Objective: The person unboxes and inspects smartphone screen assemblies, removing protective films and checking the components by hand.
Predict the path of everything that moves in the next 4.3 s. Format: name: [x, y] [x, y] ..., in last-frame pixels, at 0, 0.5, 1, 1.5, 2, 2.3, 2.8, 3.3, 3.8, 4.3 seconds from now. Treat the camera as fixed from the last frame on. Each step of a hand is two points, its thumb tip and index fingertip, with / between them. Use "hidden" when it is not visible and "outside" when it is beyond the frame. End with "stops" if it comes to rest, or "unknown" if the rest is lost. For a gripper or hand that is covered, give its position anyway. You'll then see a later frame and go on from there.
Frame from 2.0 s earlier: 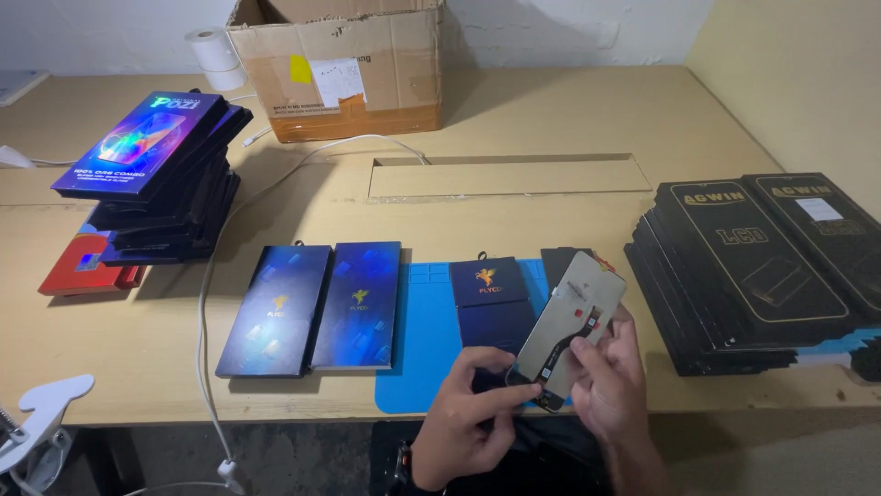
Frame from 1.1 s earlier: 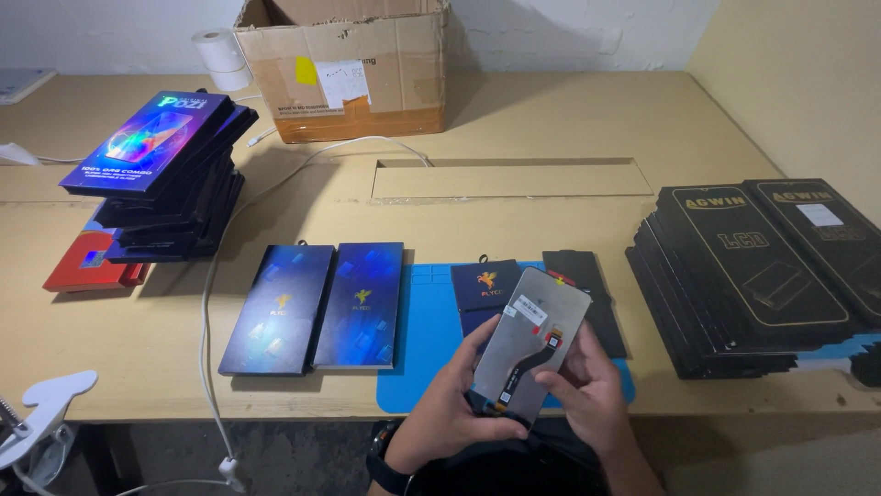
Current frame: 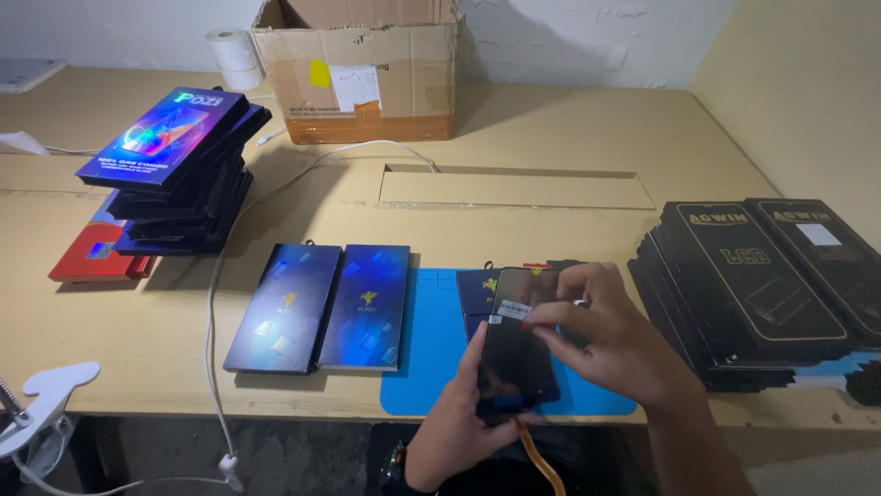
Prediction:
smartphone screen assembly: [520, 339] [518, 336] [518, 338] [525, 336] [501, 327] [510, 330] [550, 330] [570, 331] [601, 334] [622, 331]
navy Flyco inner box with flaps: [475, 300] [475, 300] [475, 300] [475, 300] [475, 300] [475, 300] [475, 300] [475, 300] [522, 330] [573, 327]
left hand: [529, 419]/[484, 321] [524, 407]/[487, 322] [511, 393]/[485, 325] [512, 396]/[490, 326] [499, 379]/[467, 319] [510, 385]/[498, 335] [540, 418]/[522, 343] [537, 408]/[528, 344] [542, 388]/[516, 334] [482, 343]/[478, 304]
right hand: [540, 340]/[528, 323] [549, 342]/[547, 338] [561, 330]/[574, 295] [529, 331]/[554, 286] [535, 364]/[538, 314] [511, 385]/[517, 319] [550, 362]/[533, 331] [572, 358]/[570, 313] [607, 360]/[604, 303] [631, 355]/[619, 319]

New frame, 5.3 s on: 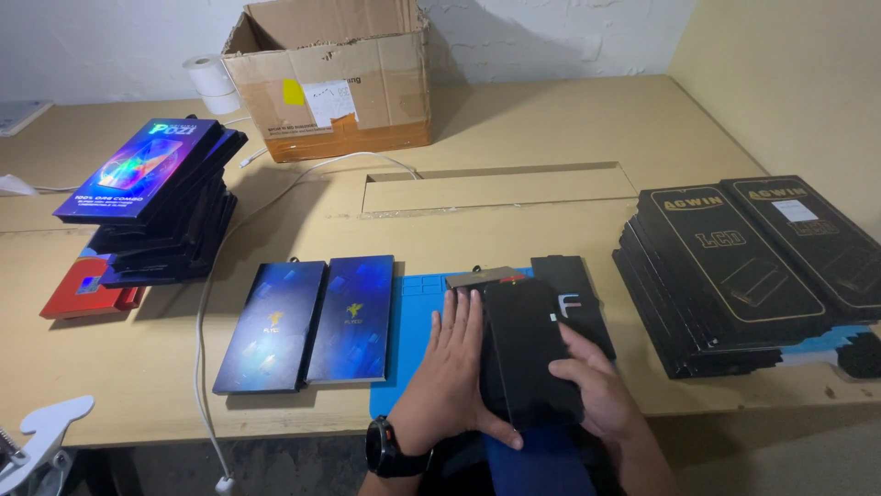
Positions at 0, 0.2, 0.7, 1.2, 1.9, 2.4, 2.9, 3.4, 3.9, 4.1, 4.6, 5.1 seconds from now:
smartphone screen assembly: [531, 351] [523, 356] [504, 339] [492, 346] [496, 347] hidden hidden hidden hidden hidden hidden hidden
navy Flyco inner box with flaps: [489, 344] [477, 348] [480, 353] [462, 362] [467, 364] [465, 362] [460, 363] [465, 361] [472, 354] stops
black insert sheet with F cutout: [571, 303] [571, 303] [571, 303] [571, 303] [556, 315] [489, 347] [474, 345] [477, 351] [488, 367] [491, 367] [481, 383] [481, 383]
small white card with red seal: hidden hidden hidden hidden hidden [570, 322] [570, 322] [570, 322] [574, 318] [574, 319] [567, 317] [500, 343]
left hand: [525, 450]/[475, 293] [515, 439]/[466, 284] [501, 441]/[466, 285] [500, 443]/[467, 287] [498, 446]/[470, 290] [500, 449]/[466, 290] [502, 447]/[467, 292] [494, 416]/[489, 309] [485, 405]/[513, 335] [488, 403]/[513, 337] [478, 380]/[501, 315] [470, 344]/[463, 290]
right hand: [549, 364]/[526, 325] [535, 362]/[522, 317] [512, 352]/[518, 292] [500, 363]/[515, 308] [564, 365]/[557, 321] [549, 387]/[533, 366] [500, 411]/[484, 391] [504, 412]/[482, 391] [583, 341]/[569, 307] [581, 345]/[571, 306] [572, 339]/[563, 312] [521, 362]/[511, 352]

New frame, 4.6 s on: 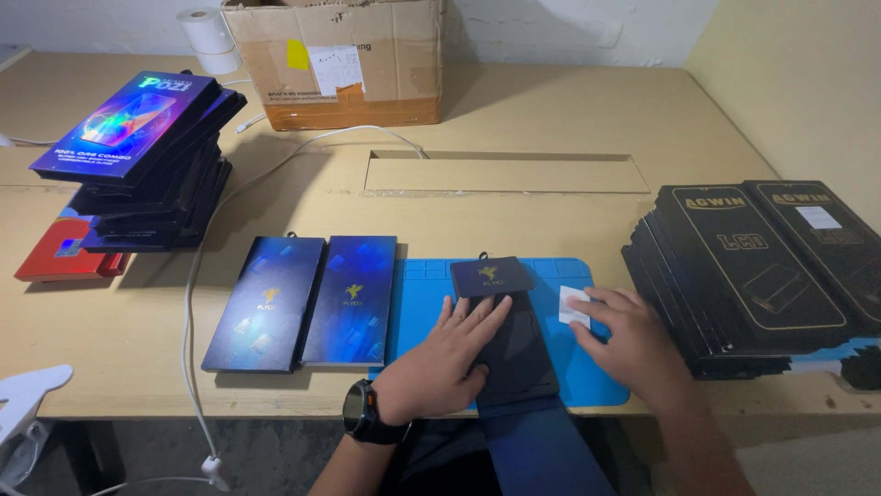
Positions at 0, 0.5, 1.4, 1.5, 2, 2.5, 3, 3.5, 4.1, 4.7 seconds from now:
navy Flyco inner box with flaps: [504, 333] [500, 332] [499, 333] [500, 331] [500, 331] [500, 330] [498, 329] [498, 331] [514, 337] [530, 329]
small white card with red seal: [574, 306] [510, 327] [507, 335] [507, 338] [502, 328] [496, 328] hidden hidden hidden hidden
left hand: [483, 363]/[511, 299] [475, 327]/[471, 272] [487, 341]/[487, 310] [487, 342]/[485, 312] [487, 334]/[487, 308] [491, 323]/[485, 290] [473, 318]/[461, 265] [474, 333]/[476, 311] [487, 341]/[493, 326] [494, 345]/[502, 300]
right hand: [577, 327]/[568, 301] [527, 348]/[518, 337] [540, 390]/[516, 351] [534, 388]/[511, 351] [532, 381]/[509, 333] [594, 388]/[566, 361] [569, 371]/[550, 365] [520, 336]/[536, 289] [549, 311]/[535, 293] [566, 308]/[549, 282]

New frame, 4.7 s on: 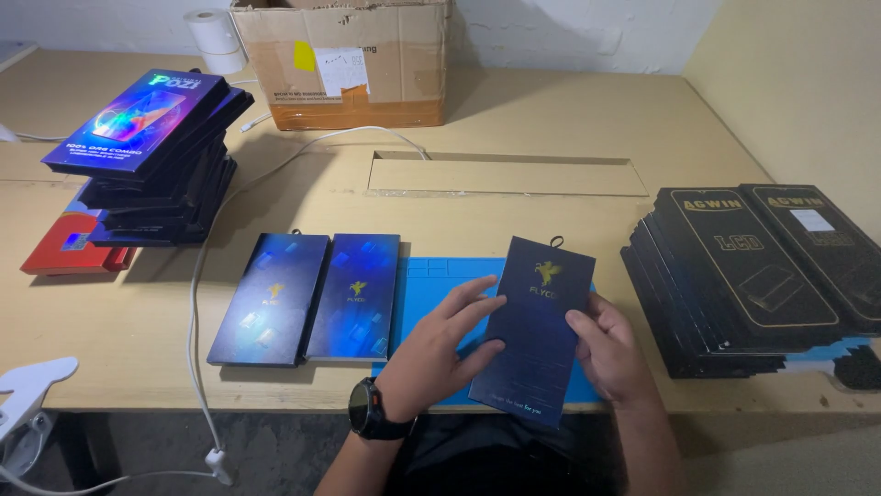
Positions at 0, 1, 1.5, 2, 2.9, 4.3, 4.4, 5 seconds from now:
navy Flyco inner box with flaps: [534, 329] [529, 341] [530, 340] [537, 340] [545, 337] [584, 296] [586, 294] [552, 293]
shiny blue Flyco box sleeve: [355, 295] [355, 295] [355, 295] [363, 292] [416, 316] [454, 389] [457, 384] [477, 348]
left hand: [501, 344]/[508, 300] [504, 361]/[512, 300] [505, 360]/[513, 301] [413, 317]/[381, 273] [450, 343]/[408, 278] [460, 450]/[454, 326] [465, 443]/[461, 328] [498, 408]/[476, 311]
right hand: [571, 309]/[554, 284] [565, 317]/[548, 289] [565, 318]/[548, 290] [572, 316]/[557, 287] [583, 312]/[567, 287] [622, 297]/[618, 291] [617, 297]/[618, 278] [551, 333]/[555, 298]

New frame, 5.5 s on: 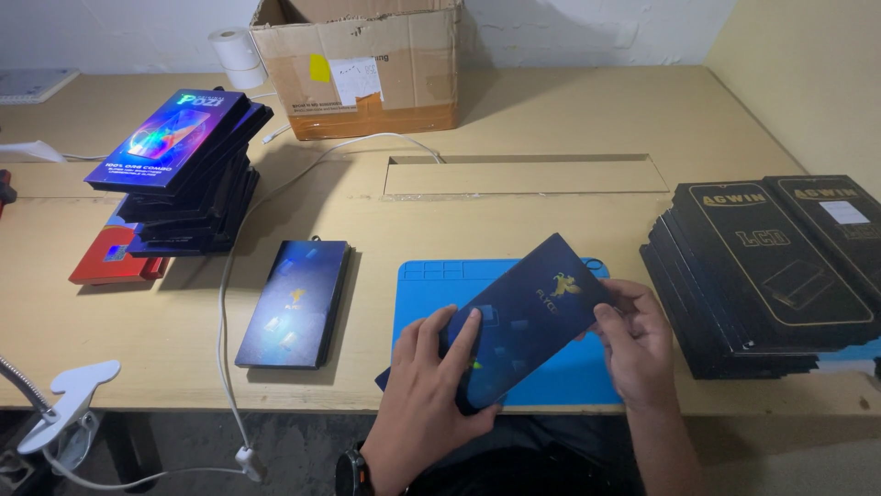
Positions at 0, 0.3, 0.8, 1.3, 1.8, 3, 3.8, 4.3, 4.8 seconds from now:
shiny blue Flyco box sleeve: [485, 349] [482, 347] [476, 348] [482, 343] [607, 306] [858, 230] [841, 233] [845, 259] [845, 259]
left hand: [500, 406]/[477, 313] [500, 402]/[476, 312] [497, 398]/[473, 309] [512, 396]/[466, 297] [595, 392]/[556, 297] [853, 334]/[847, 291] [823, 332]/[843, 293] [791, 392]/[805, 373] [447, 352]/[444, 347]
right hand: [602, 307]/[602, 285] [585, 318]/[584, 296] [558, 341]/[549, 316] [552, 362]/[556, 294] [653, 388]/[663, 323] outside outside unknown

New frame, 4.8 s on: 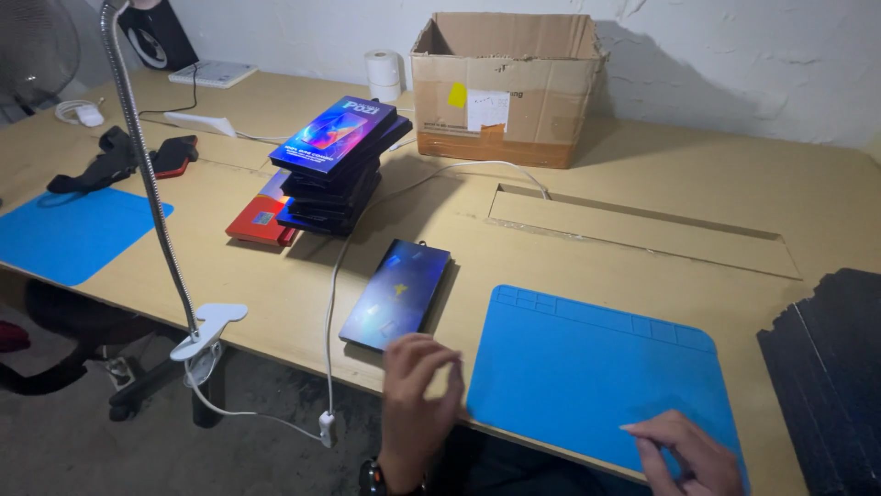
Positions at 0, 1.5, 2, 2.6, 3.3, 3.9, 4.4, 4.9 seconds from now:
shiny blue sleeved Flyco box: [396, 295] [604, 356] [605, 346] [593, 358] [572, 372] [583, 381] [573, 375] [570, 373]
left hand: [463, 364]/[461, 358] [580, 419]/[575, 394] [511, 369]/[495, 326] [499, 364]/[495, 347] [541, 415]/[519, 327] [547, 423]/[525, 328] [533, 408]/[520, 343] [528, 402]/[521, 349]
right hand: [641, 435]/[621, 429] [646, 395]/[683, 347] [665, 393]/[663, 349] [671, 386]/[658, 360] [655, 388]/[650, 368] [672, 408]/[678, 390] [654, 398]/[654, 382] [650, 397]/[647, 370]

